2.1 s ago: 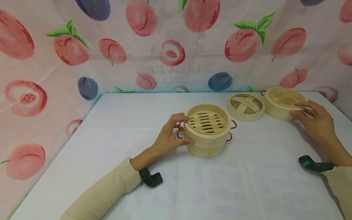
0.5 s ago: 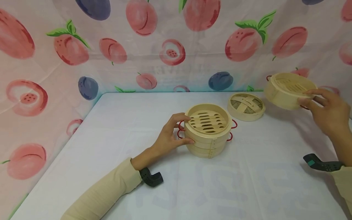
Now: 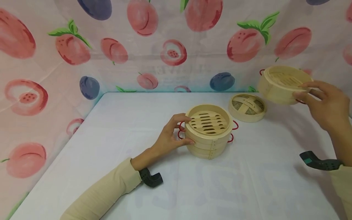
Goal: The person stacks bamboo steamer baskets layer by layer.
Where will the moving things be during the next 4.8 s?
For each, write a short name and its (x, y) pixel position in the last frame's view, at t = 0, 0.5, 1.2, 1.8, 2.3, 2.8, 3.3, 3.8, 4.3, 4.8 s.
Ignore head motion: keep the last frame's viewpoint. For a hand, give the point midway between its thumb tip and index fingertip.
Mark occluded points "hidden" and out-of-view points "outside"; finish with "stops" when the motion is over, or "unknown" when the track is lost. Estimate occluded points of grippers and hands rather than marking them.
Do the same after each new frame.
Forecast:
bamboo steamer basket with red handles: (285, 85) (271, 80) (252, 87) (241, 93) (235, 97) (232, 99) (229, 101) (226, 102) (224, 103) (222, 104)
right hand: (297, 88) (286, 83) (268, 89) (260, 95) (253, 100) (250, 101) (247, 103) (245, 105) (242, 106) (240, 107)

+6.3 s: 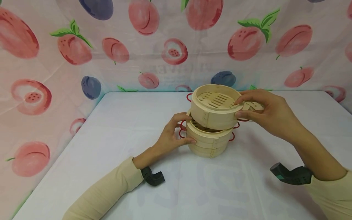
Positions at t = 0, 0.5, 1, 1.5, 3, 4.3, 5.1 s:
bamboo steamer basket with red handles: (217, 106) (215, 108) (214, 108) (214, 108) (212, 110) stops
left hand: (194, 130) (193, 130) (191, 129) (191, 124) (189, 124) (187, 119) (188, 118)
right hand: (237, 110) (236, 111) (235, 112) (234, 113) (234, 116) (236, 118) (239, 116)

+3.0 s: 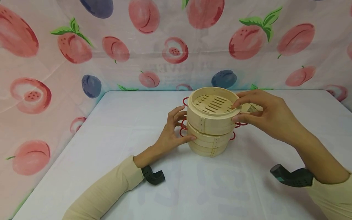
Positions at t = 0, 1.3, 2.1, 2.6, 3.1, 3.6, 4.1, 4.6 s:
left hand: (189, 123) (188, 118) stops
right hand: (235, 116) (237, 118) (239, 116) (240, 116) (241, 116) stops

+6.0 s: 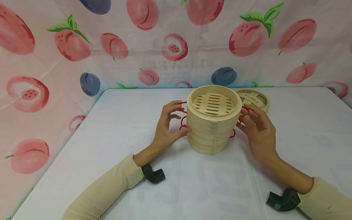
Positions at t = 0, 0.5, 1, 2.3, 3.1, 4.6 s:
right hand: (245, 111) (246, 110) (246, 109) (245, 109) (246, 108) (254, 100)

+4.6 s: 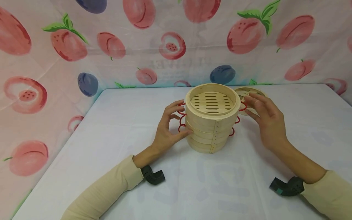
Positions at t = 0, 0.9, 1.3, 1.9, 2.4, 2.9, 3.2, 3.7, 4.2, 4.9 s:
woven bamboo steamer lid: (250, 99) (250, 99) (251, 101) (251, 103) (251, 105) (250, 106) (253, 96) (254, 80) (254, 77) (249, 73)
right hand: (253, 98) (261, 102) (254, 110) (255, 112) (255, 114) (255, 113) (261, 103) (267, 87) (268, 82) (265, 82)

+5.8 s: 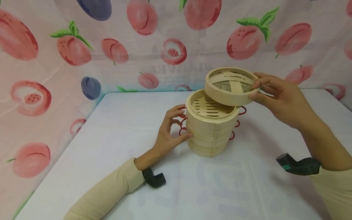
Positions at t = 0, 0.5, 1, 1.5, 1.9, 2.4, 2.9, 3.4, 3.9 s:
woven bamboo steamer lid: (232, 86) (226, 89) (221, 91) (216, 94) (214, 95) (214, 96) stops
right hand: (251, 93) (246, 96) (242, 99) (238, 101) (237, 102) (237, 103) (237, 104) stops

